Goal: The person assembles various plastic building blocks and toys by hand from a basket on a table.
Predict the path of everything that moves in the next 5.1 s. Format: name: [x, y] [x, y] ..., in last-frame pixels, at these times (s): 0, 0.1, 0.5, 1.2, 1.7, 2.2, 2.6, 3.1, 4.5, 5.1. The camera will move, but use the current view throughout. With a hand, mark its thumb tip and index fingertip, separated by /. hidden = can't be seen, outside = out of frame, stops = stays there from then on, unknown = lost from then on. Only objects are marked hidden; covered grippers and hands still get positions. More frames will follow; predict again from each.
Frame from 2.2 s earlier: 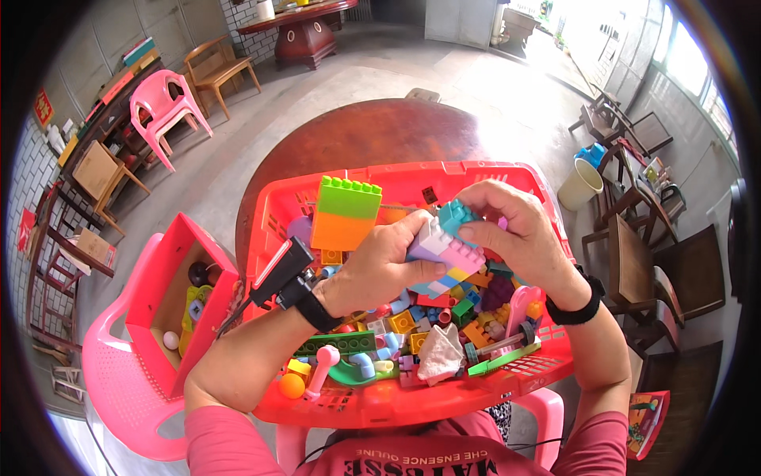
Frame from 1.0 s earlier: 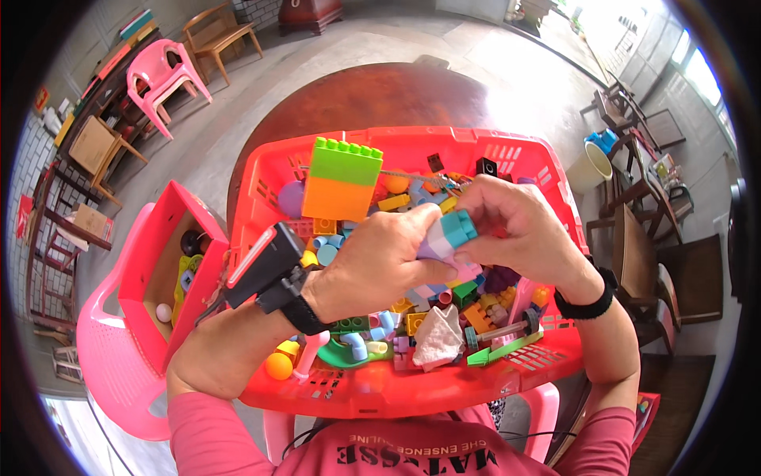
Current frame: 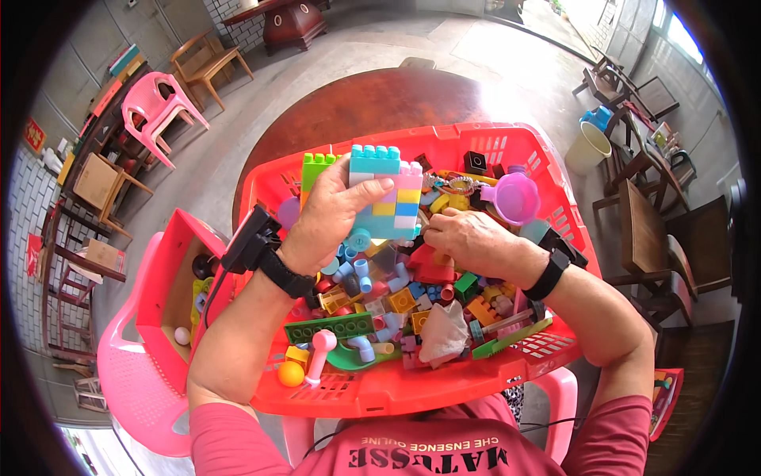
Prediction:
teal building block: [375, 161] [366, 155] [360, 157] [367, 161] [373, 166] [379, 168] [378, 171] [376, 165] [369, 157] [368, 157]
left hand: [388, 179]/[389, 165] [382, 173]/[385, 157] [375, 169]/[371, 153] [384, 174]/[378, 160] [389, 180]/[383, 162] [396, 188]/[392, 163] [393, 183]/[389, 167] [370, 156]/[384, 165] [350, 142]/[374, 149] [344, 142]/[372, 148]
right hand: [444, 255]/[437, 246] [450, 250]/[441, 241] [465, 226]/[459, 219] [444, 267]/[435, 256] [467, 267]/[466, 267] [467, 267]/[471, 267] [463, 274]/[467, 270] [469, 272]/[467, 271] [477, 268]/[474, 268] [459, 274]/[460, 263]

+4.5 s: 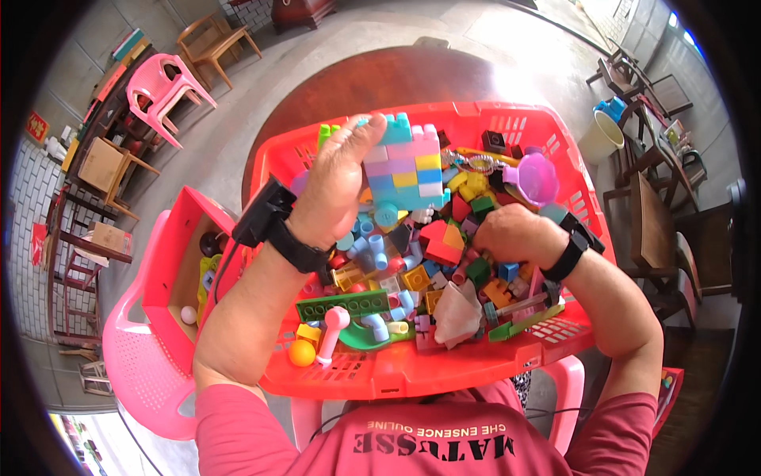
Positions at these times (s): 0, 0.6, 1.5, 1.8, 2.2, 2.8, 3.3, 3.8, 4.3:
multicolored block stack on wheeled base: [404, 174] [402, 173] [408, 176] [407, 178] [410, 185] [433, 226] [430, 223] [439, 230] [436, 230]
teal building block: [390, 130] [388, 130] [395, 132] [395, 135] [405, 143] [435, 189] [432, 186] [443, 202] [432, 208]
small blue building block: [509, 271] [509, 271] [509, 271] [473, 266] [482, 209] [482, 201] [471, 185] [465, 208] [483, 214]
left hand: [371, 113]/[395, 122] [365, 113]/[392, 121] [377, 113]/[399, 126] [378, 116]/[394, 131] [394, 126]/[410, 140] [450, 185]/[435, 187] [450, 224]/[433, 179] [458, 235]/[441, 188] [449, 236]/[433, 197]
right hand: [492, 250]/[488, 249] [475, 254]/[476, 243] [491, 273]/[482, 255] [474, 272]/[470, 251] [485, 227]/[491, 202] [472, 223]/[470, 202] [473, 207]/[464, 184] [469, 226]/[470, 191] [460, 230]/[464, 194]

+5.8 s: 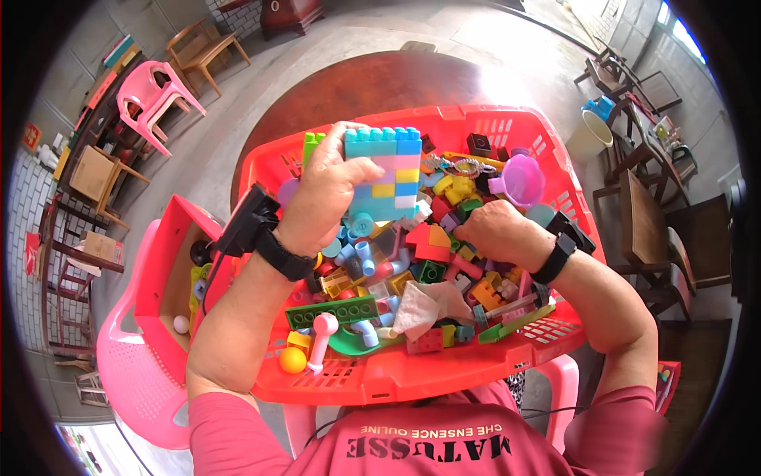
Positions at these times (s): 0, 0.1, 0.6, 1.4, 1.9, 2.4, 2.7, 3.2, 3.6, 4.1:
multicolored block stack on wheeled base: [384, 184] [385, 184] [379, 172] [384, 175] [373, 165] [386, 185] [386, 185] [414, 220] stops
teal building block: [370, 143] [373, 143] [363, 136] [369, 138] [352, 130] [374, 148] [373, 149] [412, 181] stops
small blue building block: [408, 142] [410, 142] [400, 131] [404, 134] [387, 123] [409, 148] [408, 149] [450, 195] stops
white building block: [419, 214] [419, 214] [419, 214] [419, 214] [419, 214] [425, 216] [431, 193] [452, 160] [441, 158] [445, 153]
left hand: [379, 165]/[375, 140] [377, 171]/[376, 140] [363, 165]/[368, 127] [365, 157]/[370, 131] [354, 142]/[355, 123] [375, 160]/[376, 144] [379, 162]/[379, 143] [421, 193]/[422, 177] [426, 193]/[424, 175] [435, 196]/[424, 175]
right hand: [479, 240]/[471, 239] [478, 239]/[468, 238] [481, 242]/[472, 236] [477, 243]/[468, 239] [480, 246]/[471, 237] [443, 221]/[429, 212] [437, 208]/[443, 198] [463, 195]/[441, 155] [466, 180]/[450, 154] [465, 183]/[459, 152]

